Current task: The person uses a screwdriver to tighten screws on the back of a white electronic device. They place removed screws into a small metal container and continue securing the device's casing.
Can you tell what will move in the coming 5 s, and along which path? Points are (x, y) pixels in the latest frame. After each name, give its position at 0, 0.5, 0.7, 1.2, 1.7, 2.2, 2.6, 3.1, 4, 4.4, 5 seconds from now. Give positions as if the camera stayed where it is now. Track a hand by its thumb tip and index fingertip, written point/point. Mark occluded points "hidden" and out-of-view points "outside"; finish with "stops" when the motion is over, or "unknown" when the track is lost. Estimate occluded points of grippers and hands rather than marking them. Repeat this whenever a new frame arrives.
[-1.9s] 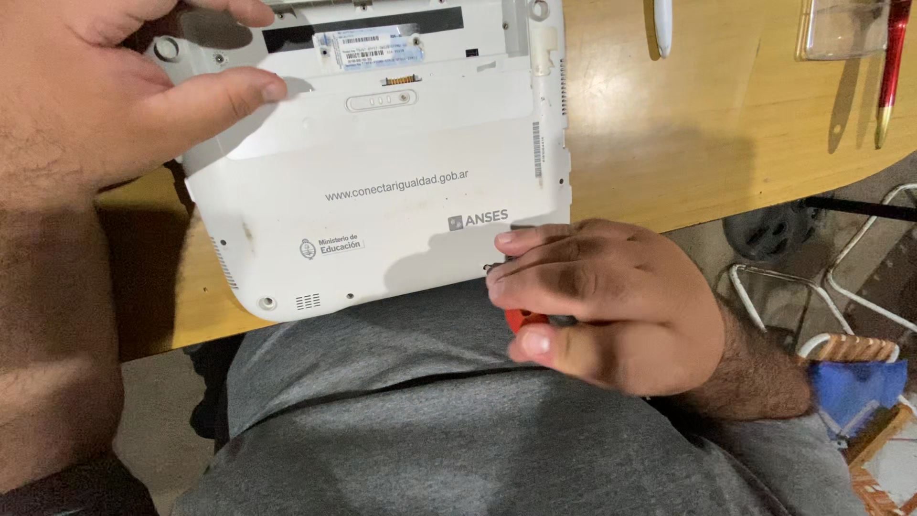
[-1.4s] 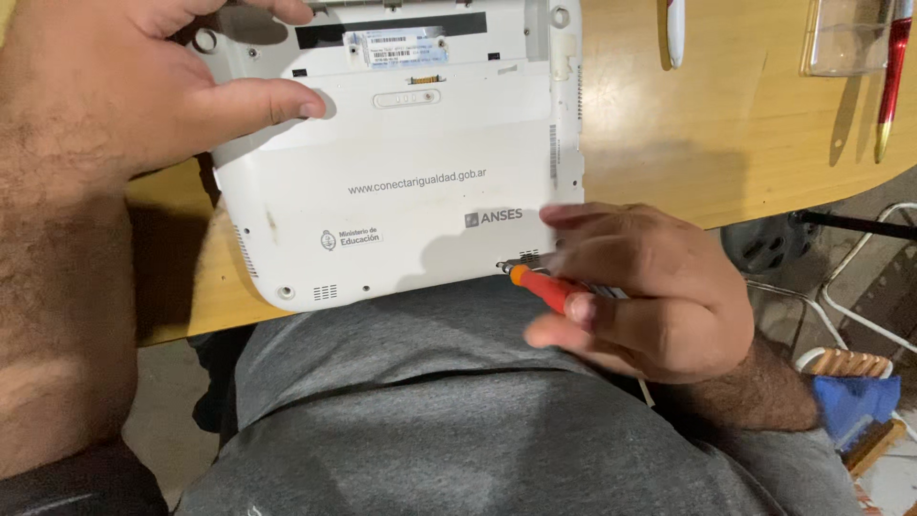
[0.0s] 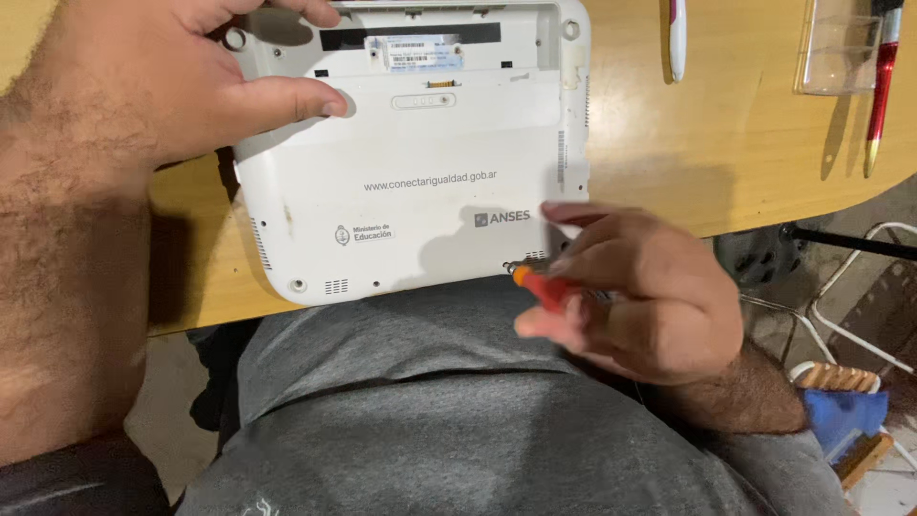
right hand: (522, 324)/(566, 315) (531, 328)/(551, 323) (539, 317)/(562, 314) (518, 348)/(569, 321) (541, 331)/(554, 315) (516, 329)/(553, 294) (521, 331)/(562, 299) (533, 307)/(568, 310) (503, 349)/(557, 310) (519, 328)/(569, 293) (535, 315)/(575, 282)

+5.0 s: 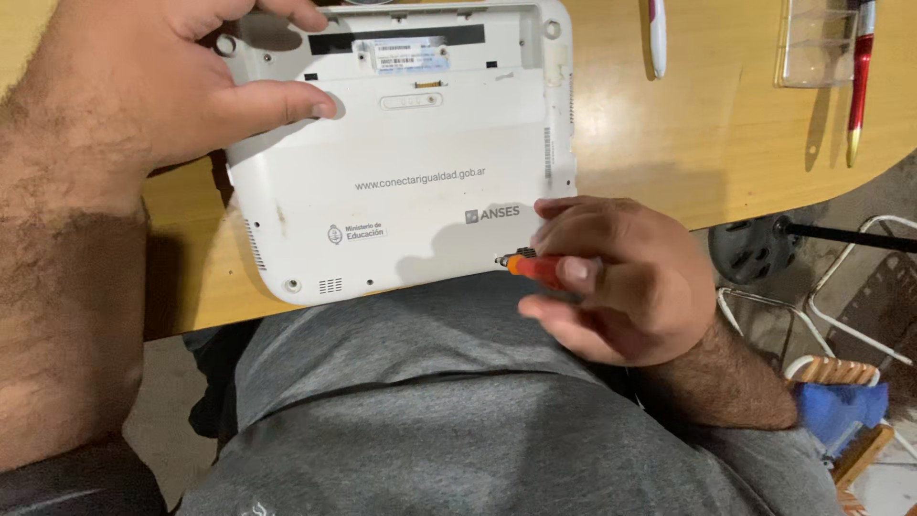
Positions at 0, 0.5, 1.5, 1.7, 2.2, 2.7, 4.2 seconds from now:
white netbook laptop: (403, 148) (403, 148) (410, 145) (422, 159) (421, 171) (423, 171) (431, 159)
red and orange precision screwdriver: (542, 268) (580, 263) (646, 220) (649, 217) (627, 191) (644, 185) (653, 150)
tiny screw: hidden (508, 252) (532, 219) (534, 223) (519, 209) (533, 207) (515, 176)
left hand: (325, 107)/(304, 25) (326, 102)/(301, 30) (333, 195)/(341, 44) (336, 243)/(388, 74) (369, 214)/(360, 16) (331, 103)/outside (299, 296)/(339, 121)
right hand: (526, 309)/(562, 274) (581, 287)/(633, 259) (651, 247)/(731, 205) (662, 238)/(738, 206) (655, 208)/(722, 171) (670, 201)/(730, 168) (674, 158)/(778, 129)

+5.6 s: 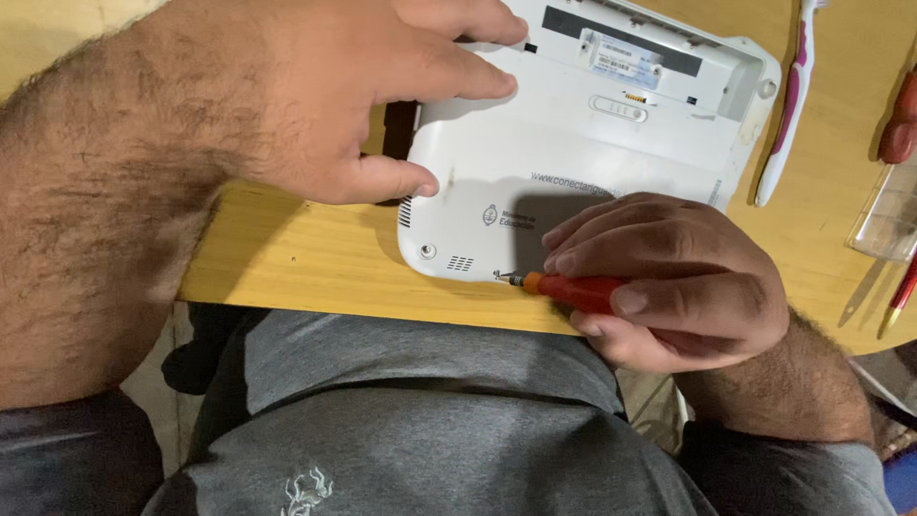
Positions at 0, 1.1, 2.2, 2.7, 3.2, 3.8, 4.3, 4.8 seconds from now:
red and orange precision screwdriver: (576, 291) (655, 277) (637, 307) (645, 316) (635, 316) (582, 315) (552, 310) (537, 305)
tiny screw: (497, 277) (516, 262) (516, 263) (519, 263) (510, 262) (508, 286) (494, 278) hidden
left hand: (426, 189)/(494, 88) (526, 258)/(500, 257) (522, 250)/(488, 261) (525, 268)/(507, 269) (511, 278)/(511, 265) (455, 146)/(483, 105) (447, 150)/(480, 103) (447, 151)/(482, 102)
right hand: (579, 335)/(619, 304) (667, 311)/(781, 290) (611, 345)/(743, 349) (622, 353)/(748, 374) (600, 339)/(733, 375) (562, 347)/(629, 348) (537, 337)/(584, 346) (538, 343)/(558, 342)

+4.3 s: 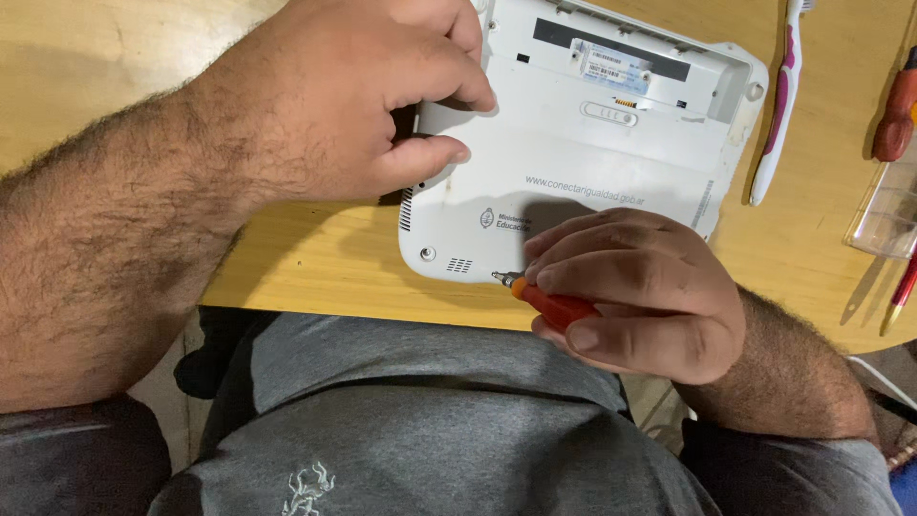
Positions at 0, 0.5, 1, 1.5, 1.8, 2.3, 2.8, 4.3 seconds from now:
red and orange precision screwdriver: (550, 304) (536, 300) (536, 296) (539, 291) (535, 302) (535, 306) (535, 317) (525, 308)
right hand: (537, 332)/(580, 336) (538, 337)/(556, 334) (536, 337)/(554, 317) (543, 343)/(566, 315) (522, 367)/(558, 331) (516, 356)/(556, 335) (528, 356)/(554, 344) (509, 354)/(546, 340)

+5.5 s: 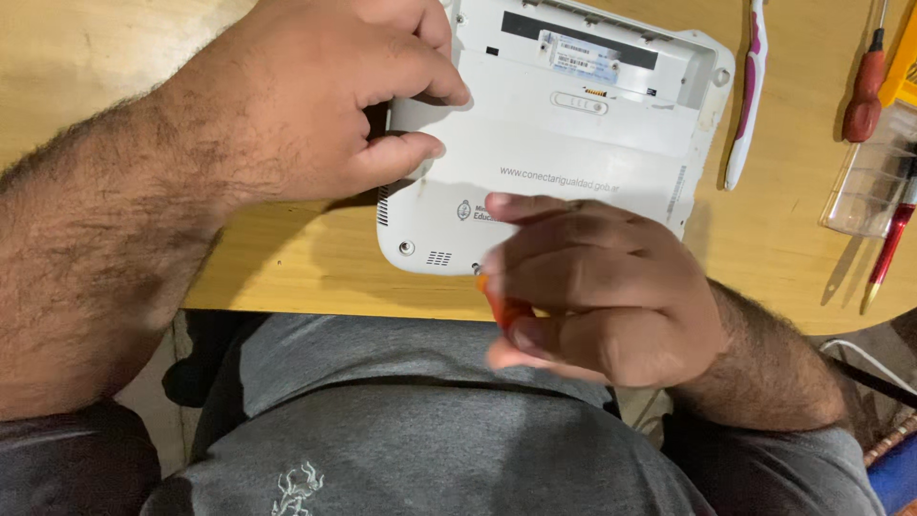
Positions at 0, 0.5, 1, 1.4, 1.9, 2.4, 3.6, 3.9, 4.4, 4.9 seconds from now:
white netbook laptop: (553, 146) (553, 146) (553, 146) (553, 146) (553, 146) (553, 146) (572, 145) (551, 164) (547, 159) (548, 155)
red and orange precision screwdriver: (503, 304) (505, 293) (501, 311) (527, 283) (535, 281) (612, 251) (820, 200) (704, 295) (687, 305) (669, 315)
tiny screw: hidden hidden hidden hidden hidden (489, 249) (459, 134) (453, 110) (445, 93) (437, 76)
left hand: (422, 141)/(456, 102) (421, 143)/(456, 103) (416, 137)/(457, 104) (426, 143)/(457, 107) (422, 146)/(456, 104) (469, 275)/(478, 232) (434, 117)/(434, 119) (448, 106)/(441, 107) (434, 76)/(443, 85) (442, 86)/(448, 91)
right hand: (485, 359)/(515, 330) (492, 356)/(524, 319) (485, 336)/(505, 318) (518, 322)/(550, 295) (533, 325)/(566, 302) (644, 284)/(720, 259) (766, 210)/(785, 215) (637, 344)/(684, 209) (592, 338)/(647, 280) (595, 327)/(657, 281)

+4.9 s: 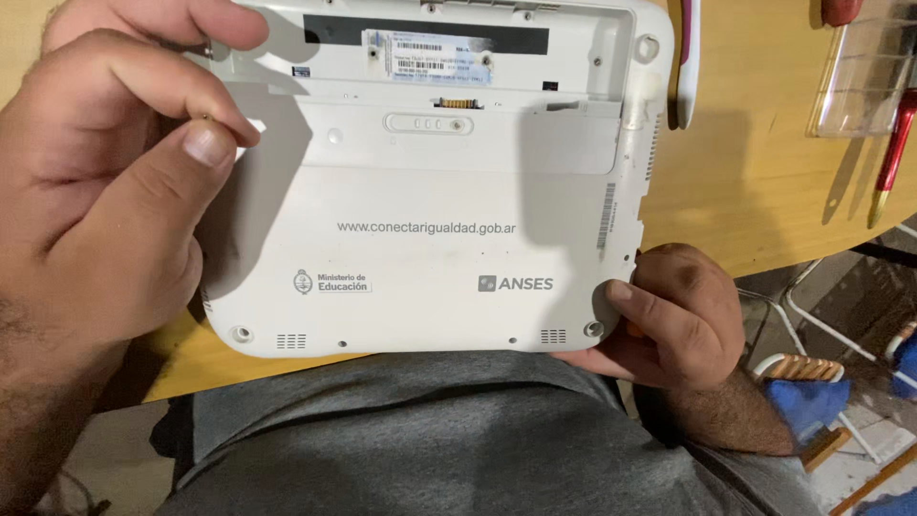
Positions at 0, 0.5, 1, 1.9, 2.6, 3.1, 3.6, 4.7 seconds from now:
white netbook laptop: (427, 169) (439, 168) (452, 173) (451, 180) (439, 181) (431, 176) (412, 183) (343, 182)
left hand: (220, 129)/(235, 131) (221, 134)/(244, 136) (227, 134)/(244, 138) (223, 144)/(243, 147) (163, 156)/(205, 166) (173, 141)/(198, 152) (221, 132)/(234, 147) (269, 390)/(266, 370)
right hand: (554, 345)/(624, 292) (549, 347)/(621, 292) (571, 345)/(620, 295) (561, 350)/(612, 296) (582, 346)/(651, 284) (575, 358)/(644, 297) (563, 341)/(612, 282) (254, 390)/(288, 376)

